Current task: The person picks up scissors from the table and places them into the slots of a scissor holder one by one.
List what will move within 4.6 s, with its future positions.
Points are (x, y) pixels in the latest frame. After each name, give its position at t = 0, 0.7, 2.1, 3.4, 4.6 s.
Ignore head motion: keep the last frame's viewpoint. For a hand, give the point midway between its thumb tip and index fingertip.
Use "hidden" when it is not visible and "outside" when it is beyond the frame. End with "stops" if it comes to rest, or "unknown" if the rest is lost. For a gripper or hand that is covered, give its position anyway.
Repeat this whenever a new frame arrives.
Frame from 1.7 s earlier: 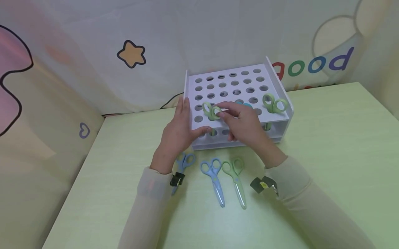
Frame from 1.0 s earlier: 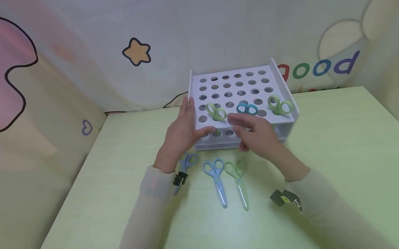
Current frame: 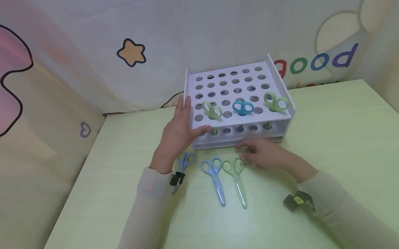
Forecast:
light green scissors: (238, 180) (238, 179) (242, 160) (247, 145) (259, 114)
right hand: (238, 152) (239, 162) (247, 151) (250, 132) (261, 98)

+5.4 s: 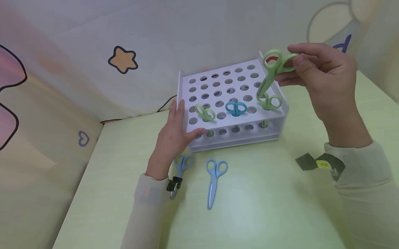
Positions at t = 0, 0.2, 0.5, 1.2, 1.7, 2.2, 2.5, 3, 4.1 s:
light green scissors: (272, 72) (276, 66) (278, 65) (273, 75) (270, 80) (268, 82) (266, 84) (264, 85) (263, 88)
right hand: (287, 60) (291, 56) (293, 56) (281, 67) (277, 73) (275, 76) (273, 79) (270, 83) (279, 73)

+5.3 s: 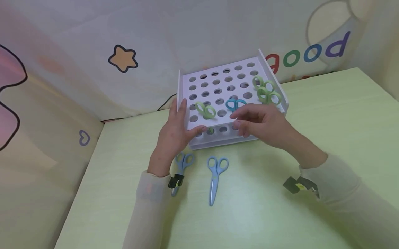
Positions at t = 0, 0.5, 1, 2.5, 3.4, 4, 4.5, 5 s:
light blue scissors: (215, 178) (215, 178) (215, 178) (219, 175) (222, 163) (227, 154) (233, 139) (244, 118)
right hand: (233, 123) (222, 141) (221, 152) (226, 164) (223, 148) (226, 139) (234, 125) (248, 103)

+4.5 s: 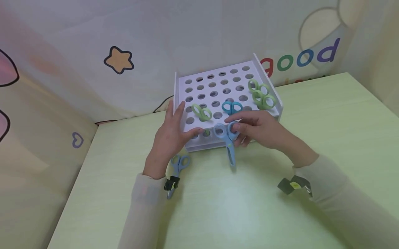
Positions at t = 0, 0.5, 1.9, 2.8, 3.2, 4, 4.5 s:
light blue scissors: (229, 141) (240, 120) (235, 82) (229, 93) (227, 95) (223, 94) (223, 93)
right hand: (230, 126) (244, 105) (241, 76) (234, 85) (232, 90) (234, 92) (228, 97)

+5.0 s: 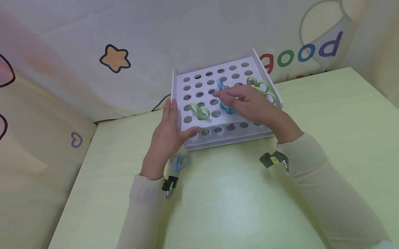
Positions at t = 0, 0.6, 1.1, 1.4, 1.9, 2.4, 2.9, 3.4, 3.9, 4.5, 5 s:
light blue scissors: (221, 87) (230, 88) (227, 92) stops
left hand: (190, 114) (190, 114) (190, 114) (190, 114) (190, 114) (190, 114) (190, 114) (186, 114) (176, 117) (181, 152) (174, 157)
right hand: (219, 99) (226, 97) (228, 93) (232, 88) (250, 91) (253, 95) (258, 97) stops

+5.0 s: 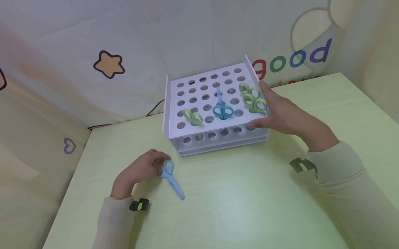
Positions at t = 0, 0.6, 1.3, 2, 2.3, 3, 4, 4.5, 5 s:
light blue scissors: (171, 178) (173, 181) (182, 172) (180, 164) (175, 161) (158, 151) (158, 129) (160, 109) (163, 96)
left hand: (169, 161) (169, 172) (175, 169) (174, 159) (172, 155) (158, 138) (152, 118) (152, 101) (157, 91)

